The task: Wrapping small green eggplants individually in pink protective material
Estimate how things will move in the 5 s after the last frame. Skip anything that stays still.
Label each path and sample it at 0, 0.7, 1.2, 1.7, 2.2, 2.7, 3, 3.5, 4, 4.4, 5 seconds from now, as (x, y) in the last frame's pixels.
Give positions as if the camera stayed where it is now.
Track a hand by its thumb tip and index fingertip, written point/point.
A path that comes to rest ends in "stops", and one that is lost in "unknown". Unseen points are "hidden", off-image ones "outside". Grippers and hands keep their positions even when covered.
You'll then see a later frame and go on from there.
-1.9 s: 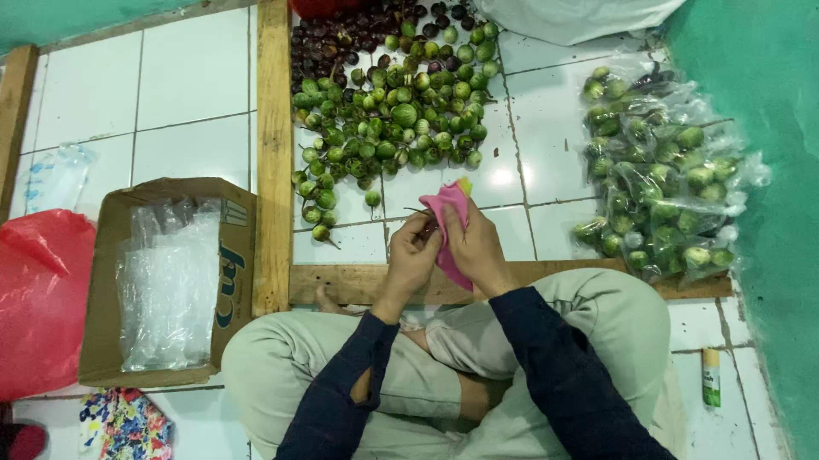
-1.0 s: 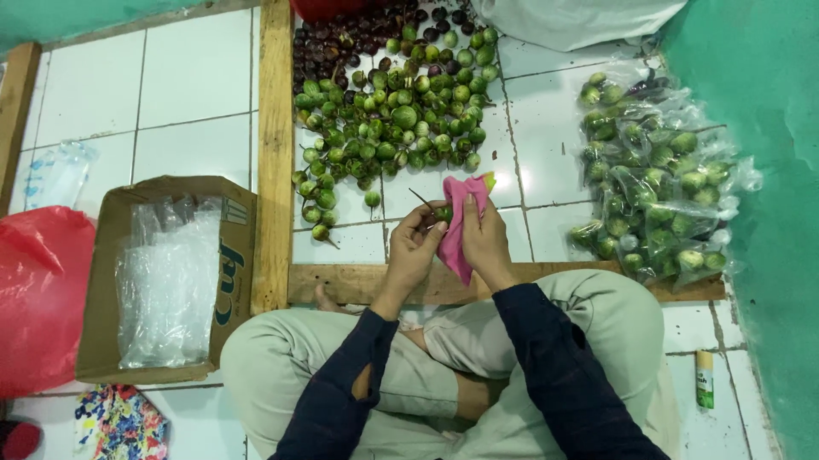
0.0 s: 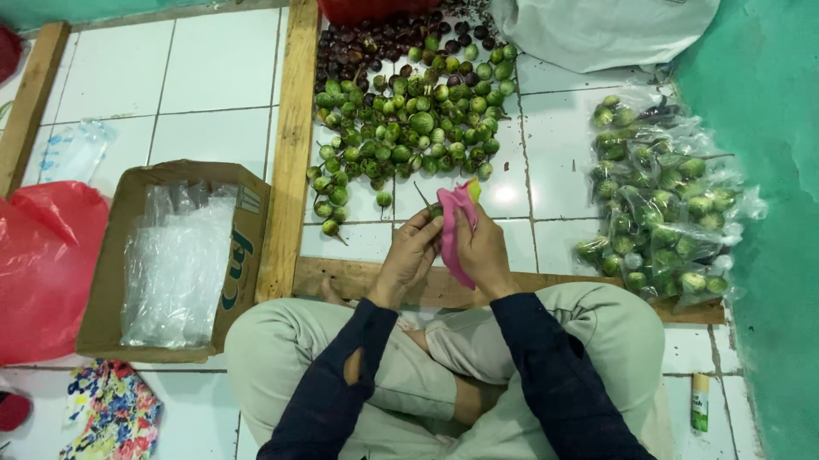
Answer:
pink cloth: (454, 233) (485, 248) (466, 264) (451, 279) (446, 292) (443, 283) stops
small green eggplant: (436, 213) (422, 248) stops
small clear plastic bag: hidden hidden hidden hidden hidden hidden hidden (215, 255) (302, 199) (426, 164) (450, 194)
left hand: (443, 218)/(445, 203) (430, 251)/(416, 244) (460, 264)/(462, 272) (427, 279)/(423, 268) (313, 326)/(297, 313) (223, 274)/(217, 265) (240, 271)/(214, 259) (213, 268)/(212, 265) (316, 206)/(312, 191) (442, 200)/(442, 193) (430, 192)/(430, 183)
right hand: (455, 208)/(452, 215) (479, 254)/(504, 213) (464, 275)/(469, 237) (441, 291)/(457, 267) (441, 267)/(455, 248) (273, 264)/(269, 255) (219, 253)/(228, 241) (216, 244)/(214, 240) (311, 230)/(309, 234) (439, 200)/(445, 192) (472, 178)/(465, 171)

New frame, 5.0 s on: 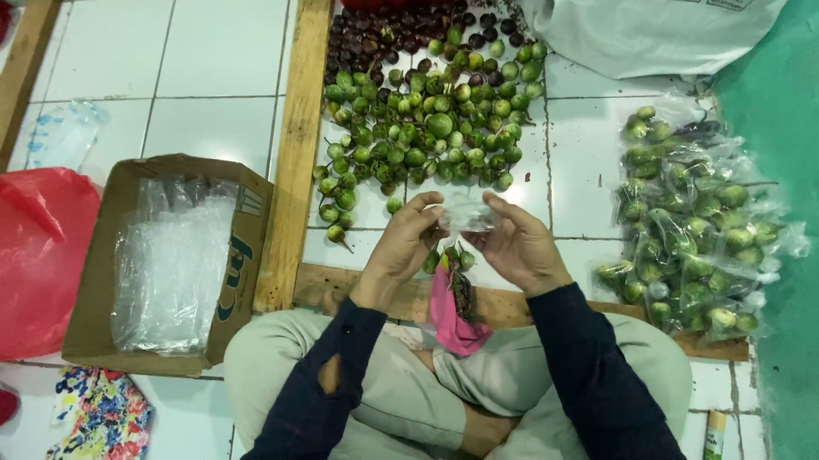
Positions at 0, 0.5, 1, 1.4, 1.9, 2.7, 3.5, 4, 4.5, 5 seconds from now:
small green eggplant: (430, 262) (430, 262) (430, 262) (430, 262) (430, 262) (430, 262) (430, 262) (430, 262) (420, 265) (451, 217)
small green eggplant: (466, 259) (466, 259) (466, 262) (467, 264) (457, 217) (460, 218) hidden hidden hidden hidden
small clear plastic bag: (463, 215) (451, 195) (447, 216) (440, 213) (448, 212) (450, 224) (444, 219) (430, 210) (431, 206) (438, 210)
left hand: (442, 210)/(441, 200) (432, 220)/(433, 209) (419, 221)/(424, 214) (424, 209)/(423, 213) (431, 211)/(436, 217) (447, 230)/(446, 223) (414, 206)/(417, 208) (407, 206)/(409, 207) (407, 207)/(408, 207) (424, 214)/(424, 214)
right hand: (491, 202)/(482, 192) (472, 224)/(484, 196) (465, 255)/(476, 243) (462, 262)/(471, 255) (458, 217)/(458, 207) (458, 216)/(471, 205) (467, 211)/(466, 199) (440, 270)/(427, 248) (430, 275)/(427, 256) (448, 231)/(456, 214)

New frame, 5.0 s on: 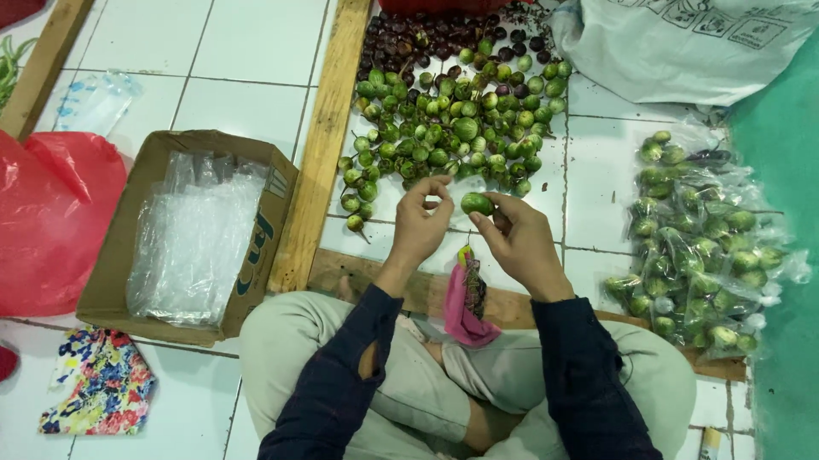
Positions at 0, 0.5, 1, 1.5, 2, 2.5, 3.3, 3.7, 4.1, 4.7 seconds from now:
small green eggplant: (466, 253) (466, 253) (466, 253) (466, 253) (478, 231) (493, 204) (471, 210) (475, 211) (466, 212) (468, 212)
small clear plastic bag: (462, 199) (470, 224) (462, 219) (465, 214) (464, 215) (461, 217) (461, 226) stops
left hand: (448, 202)/(448, 202) (470, 213)/(471, 215) (453, 198)/(453, 201) (443, 193)/(443, 193) (443, 205)/(446, 193) (442, 203)/(447, 200) (453, 206)/(457, 202) (460, 211)/(464, 206) (452, 206)/(460, 201) (449, 209)/(449, 207)
right hand: (471, 219)/(479, 204) (473, 224)/(489, 221) (470, 215)/(481, 199) (492, 213)/(498, 208) (467, 259)/(465, 241) (489, 211)/(533, 177) (465, 221)/(498, 179) (461, 220)/(482, 204) (464, 223)/(473, 205) (481, 217)/(480, 207)

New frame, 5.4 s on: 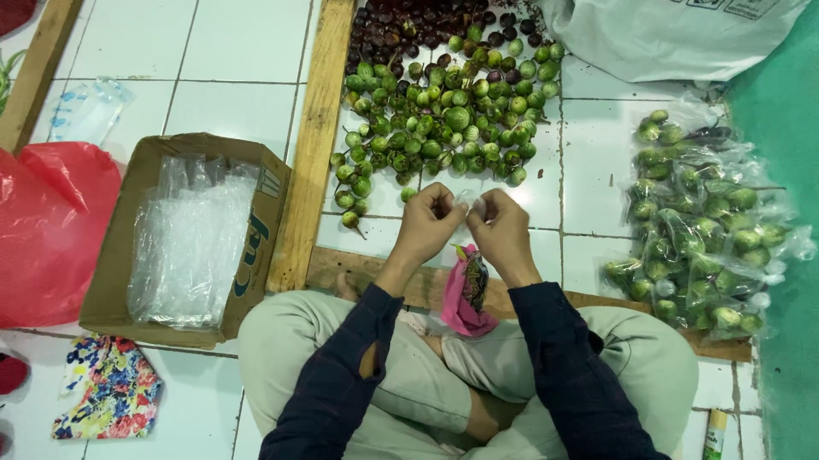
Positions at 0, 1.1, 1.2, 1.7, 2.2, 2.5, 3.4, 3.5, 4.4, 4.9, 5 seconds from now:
small clear plastic bag: (463, 211) (465, 197) (467, 197) (483, 211) (496, 205) (494, 207) (501, 166) (547, 266) (468, 210) (481, 217) (479, 222)
left hand: (464, 207)/(454, 210) (461, 213)/(452, 165) (464, 222)/(457, 160) (480, 213)/(497, 217) (481, 216)/(491, 231) (471, 220)/(484, 228) (470, 199)/(482, 185) (491, 229)/(504, 227) (453, 204)/(458, 194) (460, 204)/(459, 206) (459, 204)/(459, 210)
right hand: (475, 207)/(476, 210) (460, 205)/(475, 216) (466, 205)/(476, 213) (476, 197)/(486, 211) (519, 172)/(516, 197) (491, 219)/(481, 167) (482, 216)/(466, 231) (481, 233)/(466, 241) (462, 214)/(462, 182) (472, 212)/(470, 198) (465, 215)/(463, 207)

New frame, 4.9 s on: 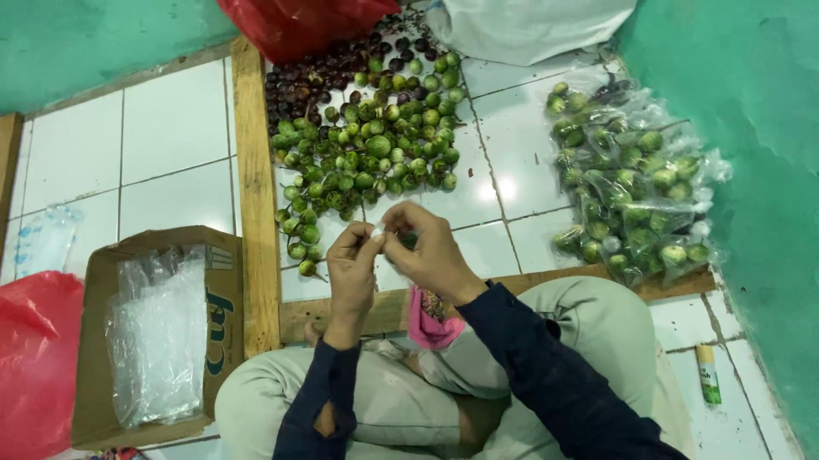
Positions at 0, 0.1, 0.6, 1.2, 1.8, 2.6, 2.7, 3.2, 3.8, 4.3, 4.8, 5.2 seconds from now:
pink cloth: (433, 319) (433, 319) (433, 319) (433, 319) (433, 319) (433, 319) (420, 316) (388, 340) (396, 330) (424, 301) (403, 303) (383, 236)
small clear plastic bag: (399, 239) (399, 244) (480, 235) (620, 135) (625, 135) hidden hidden hidden hidden hidden hidden hidden
left hand: (380, 232)/(380, 234) (380, 232)/(381, 238) (486, 214)/(485, 220) (600, 141)/(588, 140) (626, 154)/(615, 121) (377, 318)/(369, 302) (382, 318)/(375, 301) (386, 368)/(383, 352) (402, 373)/(396, 363) (327, 271)/(324, 263) (298, 253)/(299, 254) (329, 236)/(332, 233)
right hand: (386, 238)/(380, 226) (381, 243)/(376, 236) (486, 232)/(479, 221) (654, 121)/(668, 117) (642, 126)/(645, 125) (430, 257)/(442, 236) (413, 281)/(426, 266) (402, 299)/(417, 278) (393, 322)/(397, 308) (411, 285)/(413, 271) (395, 309)/(400, 286) (405, 247)/(393, 207)

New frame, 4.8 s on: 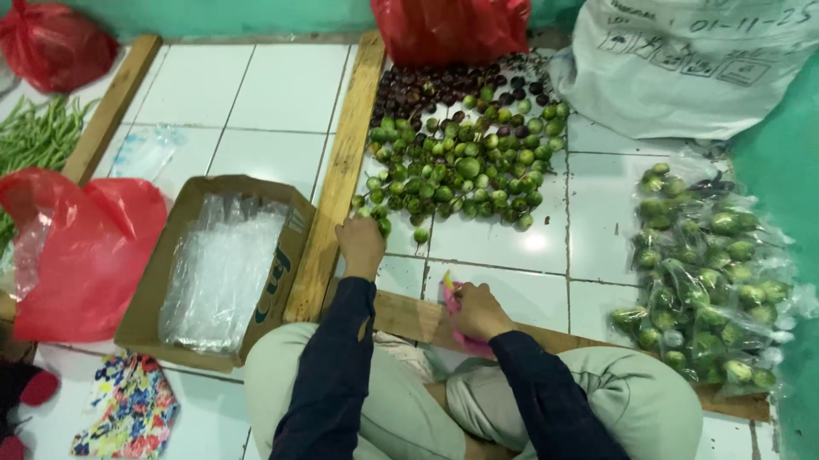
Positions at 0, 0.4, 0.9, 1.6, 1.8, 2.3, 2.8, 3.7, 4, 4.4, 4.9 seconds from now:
pink cloth: (461, 317) (489, 244) (483, 255) (492, 249) (491, 249) (508, 236) (507, 254) (471, 254) (502, 246) (491, 253) (489, 261)
small green eggplant: hidden (439, 221) (484, 254) (483, 250) (487, 250) (481, 241) (489, 254) stops
left hand: (370, 236)/(370, 237) (423, 230)/(424, 228) (479, 262)/(480, 264) (486, 262)/(481, 239) (490, 265)/(487, 237) (476, 253)/(470, 226) (493, 269)/(485, 234) (474, 253)/(474, 231) (476, 252)/(479, 230) (476, 256)/(477, 235) (489, 262)/(489, 229)
right hand: (451, 320)/(459, 300) (500, 265)/(500, 224) (509, 238)/(490, 261) (499, 238)/(483, 244) (511, 237)/(496, 260) (533, 227)/(498, 229) (525, 225)/(513, 253) (486, 238)/(477, 235) (523, 228)/(503, 225) (517, 229)/(497, 232) (509, 234)/(489, 243)

